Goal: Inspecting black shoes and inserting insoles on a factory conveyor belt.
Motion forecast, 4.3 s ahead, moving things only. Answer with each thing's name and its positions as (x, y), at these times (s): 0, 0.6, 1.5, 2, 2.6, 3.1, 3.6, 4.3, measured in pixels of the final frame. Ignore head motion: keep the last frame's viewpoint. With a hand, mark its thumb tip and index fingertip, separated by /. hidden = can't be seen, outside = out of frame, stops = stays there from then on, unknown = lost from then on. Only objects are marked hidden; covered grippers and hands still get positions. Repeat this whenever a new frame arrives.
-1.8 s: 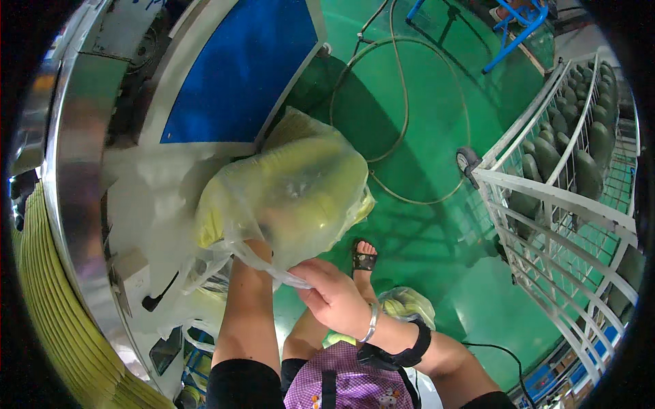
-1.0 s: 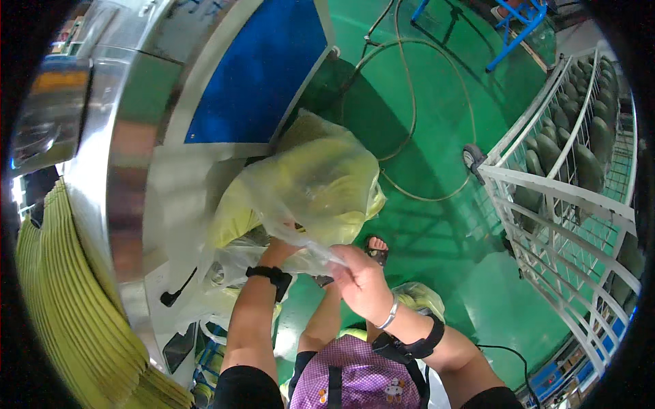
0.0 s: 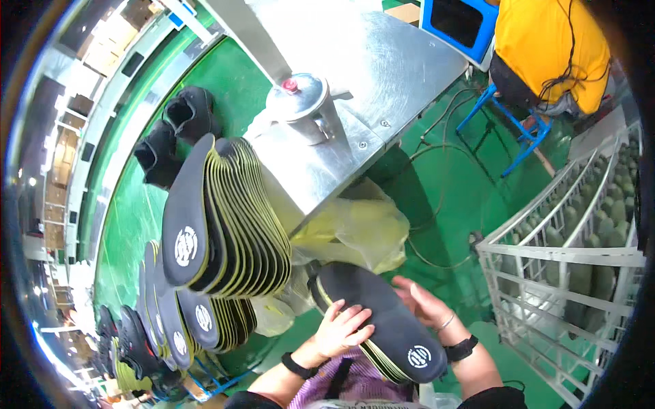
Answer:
stack of black and yellow insoles: (377, 319) (414, 310) (324, 374) (316, 382) (363, 325) (395, 274) (402, 198) (407, 395)
left hand: (360, 333)/(370, 326) (355, 308)/(343, 268) outside/(261, 340) outside/(241, 333) (382, 405)/(299, 303) (356, 349)/(301, 280) (235, 269)/(179, 241) (169, 339)/(161, 339)
right hand: (412, 284)/(398, 280) (453, 342)/(425, 292) (377, 393)/(343, 332) outside/(360, 355) (417, 346)/(362, 293) (452, 281)/(386, 246) (468, 212)/(409, 207) (292, 364)/(316, 244)

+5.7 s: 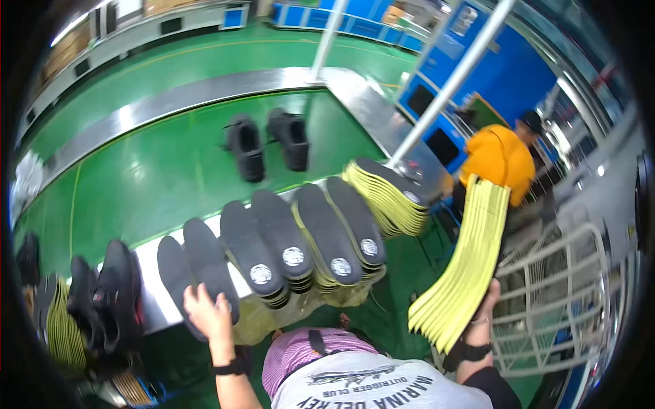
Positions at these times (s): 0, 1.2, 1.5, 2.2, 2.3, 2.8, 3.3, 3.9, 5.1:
stack of black and yellow insoles: (466, 266) (454, 219) (452, 210) (426, 225) (422, 223) (407, 212) (402, 205) (396, 195) (406, 183)
left hand: (219, 298)/(200, 285) (450, 238)/(425, 220) (453, 231)/(434, 219) (423, 237)/(416, 238) (419, 234)/(414, 236) (406, 216)/(396, 213) (403, 226)/(397, 224) (405, 231)/(396, 236) (265, 376)/(265, 366)
right hand: (491, 276)/(473, 262) (460, 233)/(443, 219) (466, 214)/(449, 202) (402, 187)/(395, 193) (406, 187)/(401, 194) (421, 194)/(409, 200) (411, 210)/(406, 209) (401, 203)/(395, 200) (381, 307)/(366, 296)

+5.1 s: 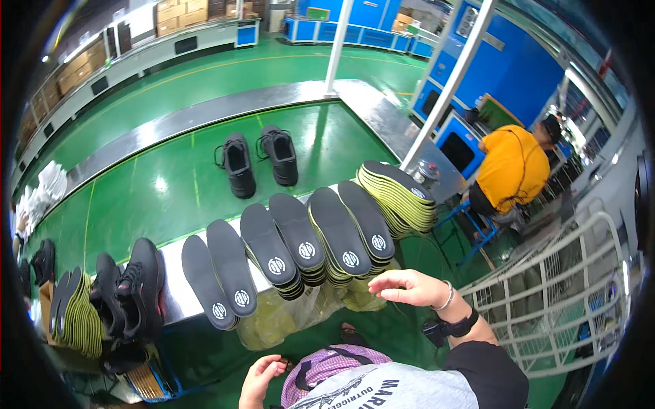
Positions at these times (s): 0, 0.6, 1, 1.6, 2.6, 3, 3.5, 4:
white cloth: (389, 171) (389, 171) (375, 169) (378, 167) (409, 173) hidden hidden hidden
left hand: (278, 364)/(279, 355) (287, 329)/(286, 324) (304, 330)/(300, 328) (313, 334)/(309, 334) (318, 327)/(313, 328) (280, 342)/(277, 340) (209, 380)/(210, 376) (160, 362)/(152, 356)
right hand: (386, 293)/(372, 284) (413, 163)/(410, 162) (378, 165)/(379, 164) (380, 166)/(383, 172) (407, 173)/(407, 172) (420, 144)/(411, 136) (257, 395)/(220, 391) unknown

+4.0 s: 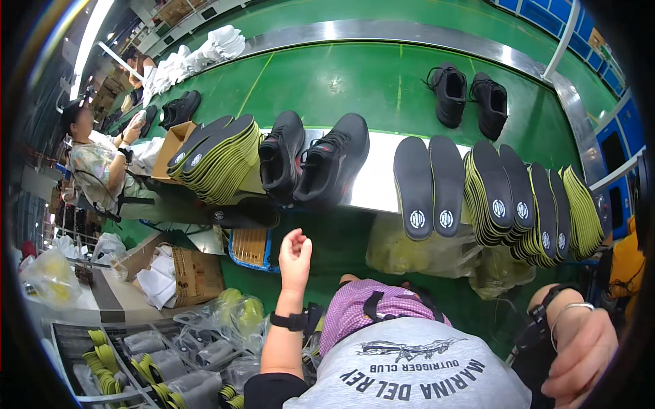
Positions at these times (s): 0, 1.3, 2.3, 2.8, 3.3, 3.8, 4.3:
black sneaker: (334, 161) (334, 161) (345, 168) (344, 164) (342, 144) stops
black sneaker: (281, 156) (281, 156) (281, 156) (281, 156) (282, 137) (316, 158) (315, 154)
left hand: (310, 240)/(301, 229) (301, 176)/(303, 154) (347, 149)/(354, 139) (347, 148)/(354, 138) (264, 157)/(258, 134) (292, 183)/(290, 160) (312, 147)/(312, 137)

